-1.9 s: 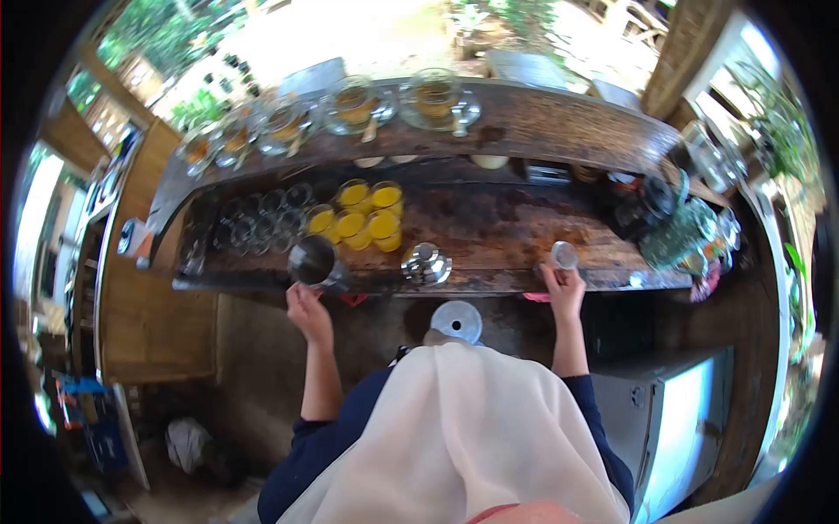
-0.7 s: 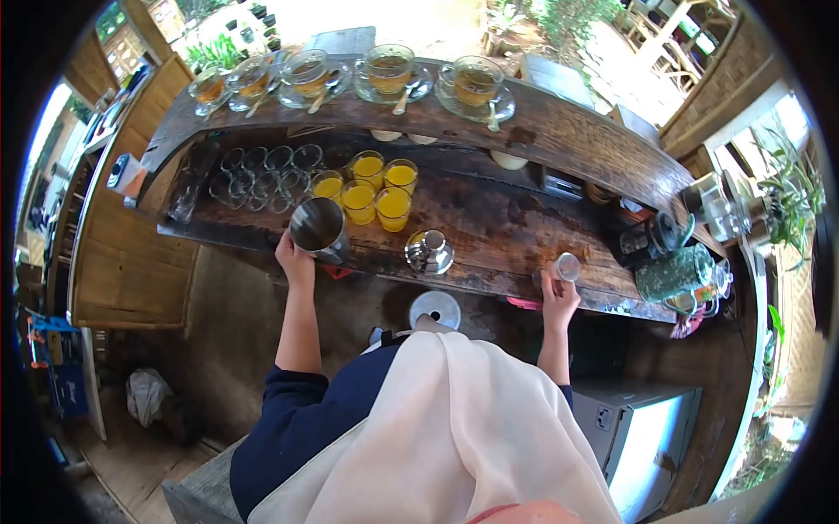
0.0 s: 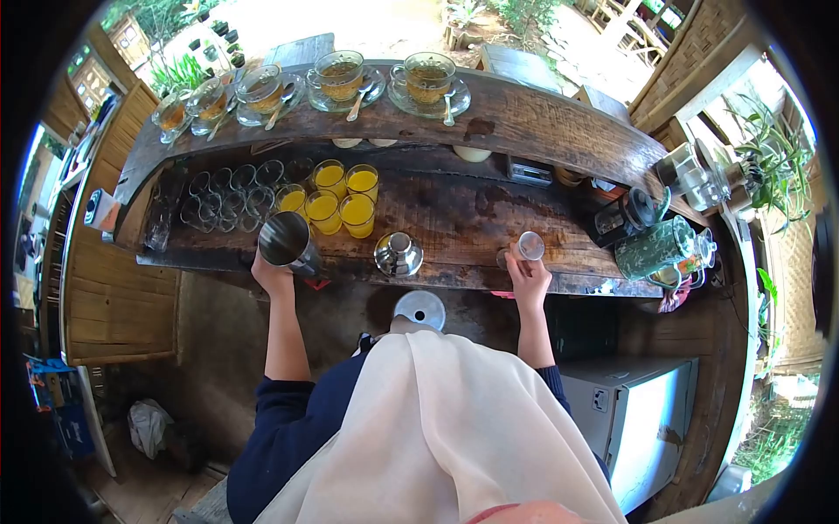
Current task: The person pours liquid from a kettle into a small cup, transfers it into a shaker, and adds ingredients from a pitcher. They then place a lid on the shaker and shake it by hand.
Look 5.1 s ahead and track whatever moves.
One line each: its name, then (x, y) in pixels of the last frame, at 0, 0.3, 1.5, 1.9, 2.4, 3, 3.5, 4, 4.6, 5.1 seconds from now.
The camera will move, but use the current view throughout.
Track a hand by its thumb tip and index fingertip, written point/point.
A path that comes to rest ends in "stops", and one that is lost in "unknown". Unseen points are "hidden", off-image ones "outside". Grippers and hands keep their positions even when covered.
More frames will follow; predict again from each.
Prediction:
steel cocktail shaker cup: (288, 244) (290, 242) (301, 238) stops
clear plastic jigger: (524, 250) (515, 244) (451, 193) (411, 185) (357, 189) (320, 198) (314, 200) (304, 201) (292, 206) (286, 205)
left hand: (280, 246)/(273, 236) (280, 245)/(274, 236) (281, 250)/(277, 250) stops
right hand: (508, 256)/(515, 250) (500, 252)/(507, 246) (434, 210)/(441, 192) (396, 204)/(402, 189) (350, 212)/(351, 191) (320, 220)/(323, 200) (323, 213)/(320, 190) (323, 202)/(311, 183) (310, 199)/(291, 185) (304, 192)/(280, 183)

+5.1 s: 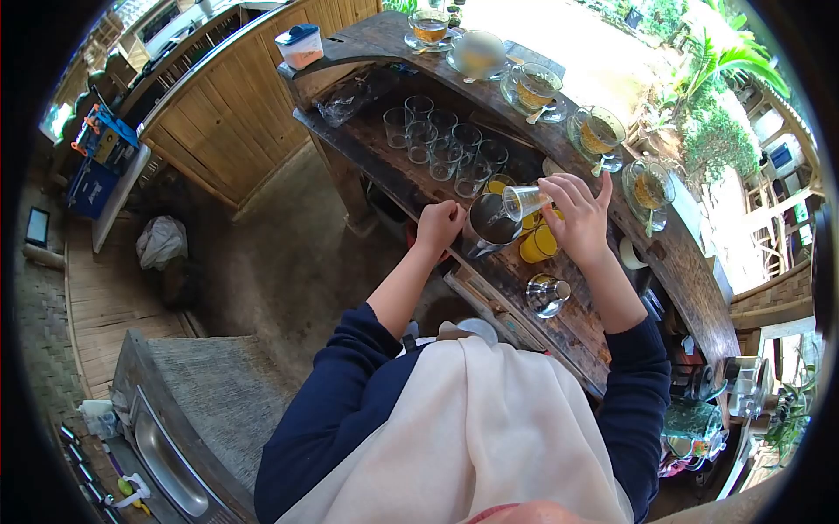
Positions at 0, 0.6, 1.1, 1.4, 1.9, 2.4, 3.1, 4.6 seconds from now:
steel cocktail shaker cup: (492, 223) (490, 223) (490, 221) (490, 221) (481, 220) (475, 217) (440, 205) (469, 218)
clear plastic jigger: (530, 200) (530, 196) (526, 200) (528, 203) (560, 220) (628, 276) (651, 357) (659, 371)
left hand: (462, 206)/(451, 215) (463, 206)/(453, 214) (463, 207)/(452, 215) (464, 206)/(452, 214) (462, 205)/(453, 212) (462, 214)/(463, 205) (424, 190)/(430, 183) (461, 211)/(454, 202)
right hand: (547, 203)/(544, 183) (549, 194)/(538, 178) (546, 194)/(534, 179) (546, 200)/(535, 185) (571, 221)/(572, 205) (618, 281)/(631, 269) (632, 357)/(644, 352) (619, 373)/(636, 372)

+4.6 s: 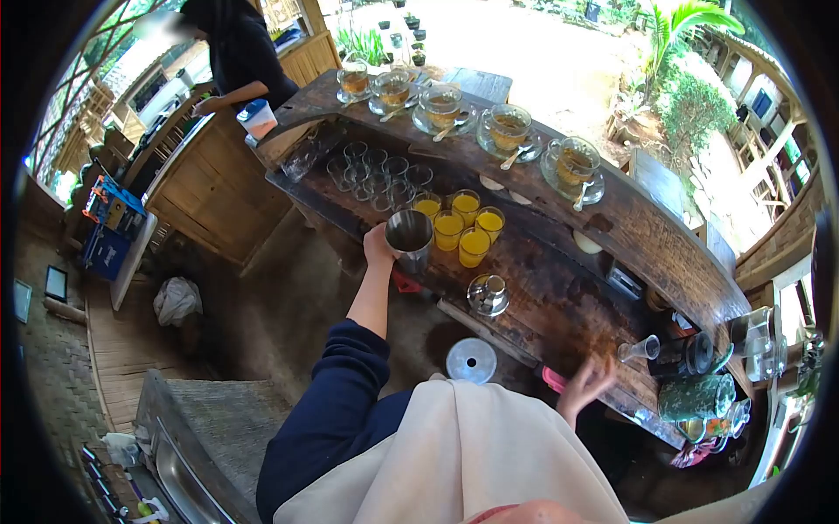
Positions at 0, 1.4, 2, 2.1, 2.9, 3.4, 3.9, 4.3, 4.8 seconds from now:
steel cocktail shaker cup: (410, 238) (425, 254) (520, 299) (531, 303) (554, 316) (553, 325) (552, 325) (552, 328) (554, 332)
steel cocktail shaker lid: (488, 295) (497, 284) (551, 312) (559, 316) (575, 321) (580, 319) (576, 315) (577, 319) (581, 327)
left hand: (401, 234)/(395, 227) (443, 280)/(412, 239) (528, 332)/(521, 276) (536, 336)/(533, 281) (558, 350)/(559, 298) (563, 352)/(559, 298) stops
right hand: (588, 360)/(610, 356) (471, 307)/(520, 258) (529, 333)/(577, 292) (536, 337)/(584, 297) (554, 340)/(596, 303) (563, 324)/(598, 291) (567, 311)/(580, 301) (569, 313)/(580, 304) (574, 320)/(590, 310)

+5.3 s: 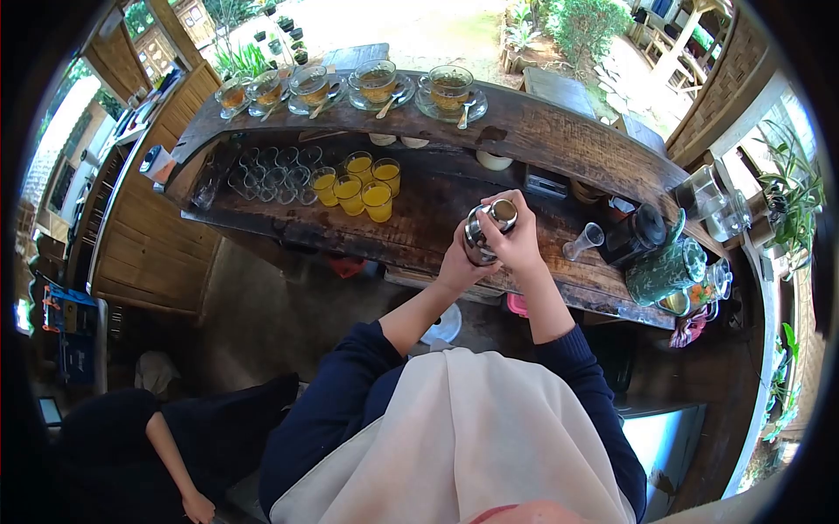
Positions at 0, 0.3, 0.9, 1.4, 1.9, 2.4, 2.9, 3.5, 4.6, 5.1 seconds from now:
right hand: (482, 216)/(491, 204) (484, 218)/(493, 205) (481, 217)/(490, 203) (477, 217)/(483, 212) (481, 214)/(488, 207) (479, 209)/(487, 201) (494, 216)/(501, 185) (485, 212)/(505, 203) (482, 217)/(488, 205) (482, 220)/(487, 207)

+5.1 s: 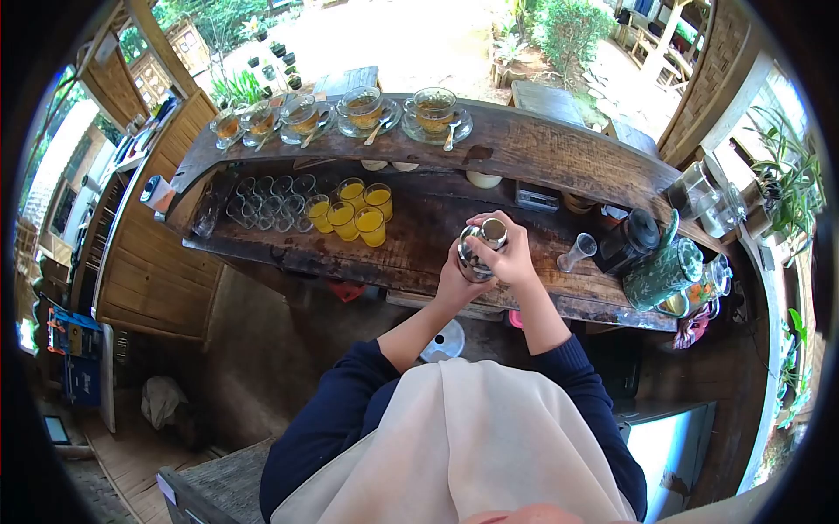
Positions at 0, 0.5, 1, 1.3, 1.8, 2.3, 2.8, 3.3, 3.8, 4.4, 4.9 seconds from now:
steel cocktail shaker cup: (475, 262) (475, 261) (545, 280) (586, 317) (597, 323) (602, 330) (704, 361) (659, 299) (655, 293) (779, 283) (801, 338)
steel cocktail shaker lid: (488, 238) (491, 240) (619, 271) (661, 312) (672, 326) (671, 343) (711, 452) (711, 316) (716, 339) (793, 362) (766, 426)
left hand: (497, 280)/(467, 236) (497, 282)/(468, 236) (507, 263)/(517, 235) (554, 303)/(567, 275) (572, 316)/(582, 288) (550, 284)/(565, 281) (677, 273)/(703, 229) (644, 245)/(649, 269) (636, 246)/(627, 227) (763, 183)/(766, 211) (799, 212)/(806, 237)
right hand: (469, 241)/(474, 227) (474, 239)/(482, 227) (637, 263)/(627, 242) (682, 310)/(677, 285) (694, 327)/(687, 304) (695, 355)/(696, 319) unknown

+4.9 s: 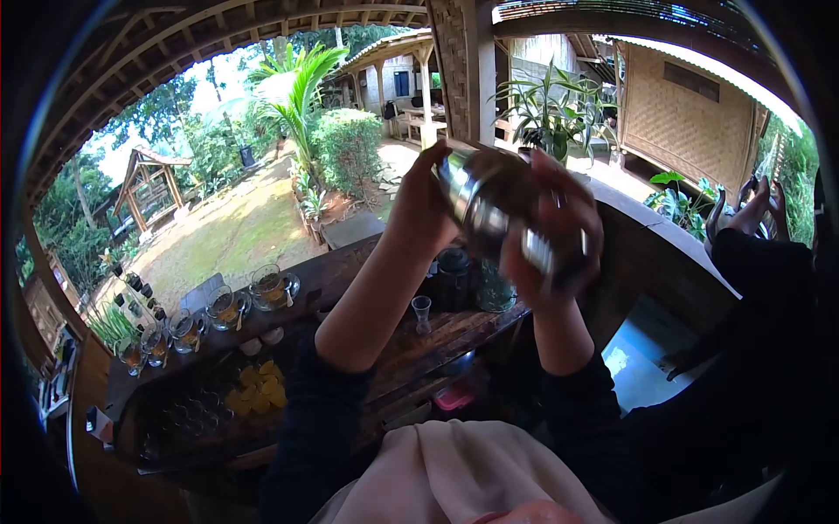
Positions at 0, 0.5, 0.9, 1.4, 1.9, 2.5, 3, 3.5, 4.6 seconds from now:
steel cocktail shaker cup: (469, 186) (434, 188) (382, 208) (354, 215) (391, 185) (393, 158) (382, 154) (334, 156) (177, 320)
steel cocktail shaker lid: (527, 232) (474, 306) (438, 202) (404, 193) (428, 166) (422, 175) (419, 185) (351, 230) (187, 308)
left hand: (438, 149)/(468, 147) (394, 153)/(432, 147) (354, 191)/(389, 193) (329, 207)/(344, 218) (374, 181)/(392, 183) (370, 143)/(395, 140) (354, 146)/(371, 139) (310, 139)/(342, 133) (175, 322)/(192, 301)
right hand: (500, 246)/(549, 204) (435, 314)/(475, 305) (396, 225)/(428, 182) (390, 193)/(404, 174) (413, 166)/(424, 144) (408, 181)/(422, 147) (389, 195)/(407, 149) (327, 221)/(332, 191) (184, 337)/(174, 316)

